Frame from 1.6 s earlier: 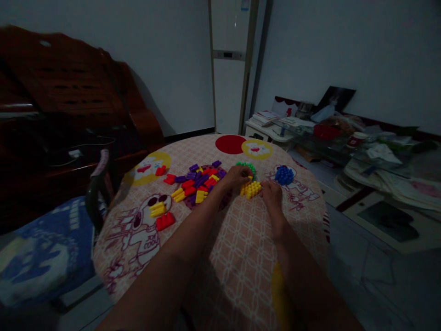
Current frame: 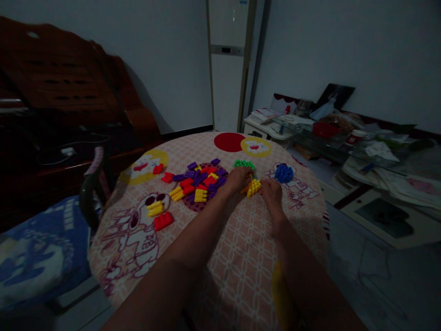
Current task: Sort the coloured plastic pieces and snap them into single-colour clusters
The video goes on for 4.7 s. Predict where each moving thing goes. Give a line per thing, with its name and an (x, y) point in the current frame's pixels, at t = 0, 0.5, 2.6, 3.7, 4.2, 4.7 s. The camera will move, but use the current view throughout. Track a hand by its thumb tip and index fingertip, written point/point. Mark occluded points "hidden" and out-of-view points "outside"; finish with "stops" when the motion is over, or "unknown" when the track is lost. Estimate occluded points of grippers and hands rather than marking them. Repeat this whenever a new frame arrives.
yellow plastic piece: (176, 193) (176, 193) (176, 193) (190, 185) (210, 178) (243, 193)
red plastic piece: (187, 186) (187, 186) (187, 186) (202, 187) (236, 204) (236, 204)
left hand: (248, 178)/(254, 176) (246, 170)/(247, 169) (258, 192)/(254, 189) (187, 184)/(189, 180) (206, 177)/(207, 174) (235, 188)/(239, 187)
right hand: (264, 179)/(262, 190) (264, 179)/(261, 189) (272, 178)/(263, 180) (273, 177)/(264, 181) (266, 179)/(260, 183) (274, 177)/(266, 180)

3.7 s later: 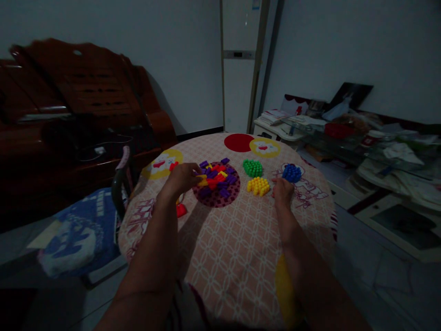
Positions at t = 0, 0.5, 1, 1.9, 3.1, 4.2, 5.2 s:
yellow plastic piece: (202, 180) (220, 174) (250, 190) (255, 191) hidden hidden hidden
yellow plastic piece: (223, 174) (223, 174) (223, 174) (223, 174) hidden (258, 187) hidden
red plastic piece: (212, 183) (242, 199) stops
left hand: (200, 179)/(201, 176) (217, 174)/(217, 171) (243, 185)/(246, 184) (255, 196)/(257, 187) (223, 174)/(226, 171) (258, 190)/(257, 189) (268, 193)/(266, 189)

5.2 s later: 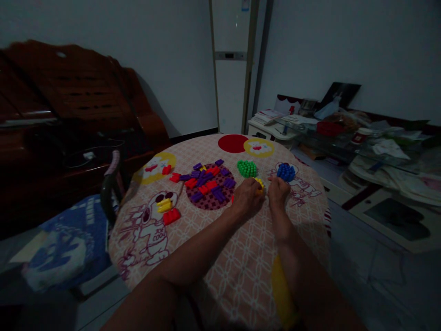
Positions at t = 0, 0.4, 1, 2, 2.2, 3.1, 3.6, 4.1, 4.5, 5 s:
yellow plastic piece: (165, 205) (165, 205) (165, 205) (165, 205) (165, 205) (165, 205) (165, 205) (186, 180) (255, 186) (255, 184)
left hand: (262, 193)/(261, 189) (209, 166)/(212, 163) (199, 172)/(196, 169) (250, 201)/(250, 201) (251, 200)/(252, 198) (257, 200)/(254, 190) (179, 195)/(175, 192) (187, 186)/(188, 183) (250, 191)/(252, 185) (250, 187)/(253, 182)
right hand: (275, 176)/(267, 179) (274, 177)/(267, 179) (274, 176)/(266, 180) (275, 177)/(266, 179) (274, 177)/(267, 180) (274, 178)/(267, 180) (275, 178)/(268, 180) (276, 178)/(267, 180) (262, 178)/(259, 184) (257, 187)/(257, 184)

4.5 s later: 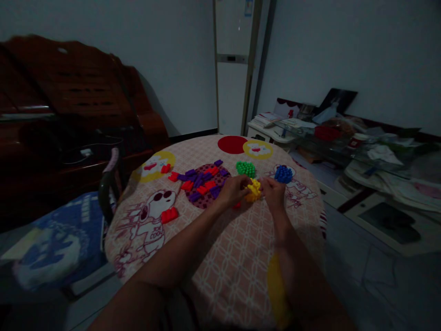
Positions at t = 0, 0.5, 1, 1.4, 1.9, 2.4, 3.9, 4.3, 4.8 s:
yellow plastic piece: (254, 187) (253, 185) (266, 193) (263, 195) hidden hidden hidden hidden hidden
red plastic piece: (237, 205) (237, 205) (237, 205) (237, 205) (237, 205) (237, 205) (237, 200) (258, 199) (290, 195)
red plastic piece: (210, 185) (210, 185) (210, 185) (210, 185) (211, 184) (212, 183) (296, 191) stops
left hand: (249, 192)/(251, 186) (248, 187)/(251, 183) (236, 189)/(240, 179) (237, 190)/(243, 183) (227, 184)/(232, 176) (212, 183)/(213, 182) (237, 205)/(238, 202) (256, 201)/(260, 197) (286, 195)/(288, 194)
right hand: (261, 179)/(258, 185) (256, 188)/(256, 185) (272, 189)/(269, 188) (267, 188)/(265, 197) (270, 186)/(268, 192) (273, 180)/(270, 187) (294, 192)/(298, 193) stops

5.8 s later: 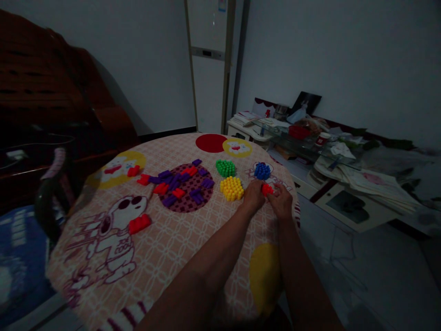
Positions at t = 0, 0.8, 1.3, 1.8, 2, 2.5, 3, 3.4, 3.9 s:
red plastic piece: (267, 189) (275, 187) hidden hidden hidden hidden hidden hidden hidden
red plastic piece: (134, 170) (134, 170) (134, 170) (134, 170) (134, 170) (134, 170) (140, 185) (146, 200) (236, 193)
red plastic piece: (144, 179) (144, 179) (144, 179) (144, 179) (144, 179) (144, 179) (148, 182) (159, 192) (238, 192)
red plastic piece: (189, 171) (189, 171) (189, 171) (189, 171) (197, 174) (201, 175) stops
left hand: (265, 191)/(266, 189) (266, 193)/(269, 183) (242, 174)/(246, 162) (191, 176)/(190, 167) (193, 178)/(192, 173) (175, 164)/(176, 169) (148, 174)/(145, 170) (162, 181)/(160, 184) (241, 190)/(240, 192)
right hand: (268, 192)/(271, 186) (273, 190)/(279, 190) (277, 186)/(284, 185) (279, 186)/(280, 184) (278, 186)/(279, 184) (279, 188)/(279, 185) (279, 188)/(278, 185) (278, 189)/(276, 185) (239, 200)/(242, 189)

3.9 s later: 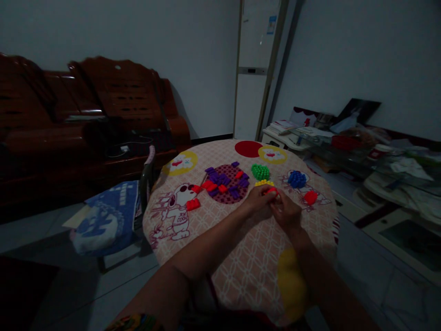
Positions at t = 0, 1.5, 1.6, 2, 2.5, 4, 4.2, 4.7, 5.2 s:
red plastic piece: (270, 193) (313, 198) hidden hidden hidden hidden hidden hidden hidden
red plastic piece: (272, 193) (313, 199) hidden hidden hidden hidden hidden hidden hidden
red plastic piece: (193, 204) (193, 204) (193, 204) (193, 204) (193, 204) (234, 176) (267, 191) (268, 198) (309, 193)
left hand: (276, 191)/(273, 193) (278, 219)/(284, 217) (278, 219)/(284, 218) (279, 220)/(284, 218) (242, 183)/(246, 179) (233, 177)/(232, 174) (265, 189)/(263, 185) (268, 197)/(264, 193) (271, 200)/(270, 198)
right hand: (272, 201)/(275, 192) (322, 196)/(316, 205) (323, 197)/(315, 205) (322, 200)/(315, 204) (324, 204)/(317, 206) unknown

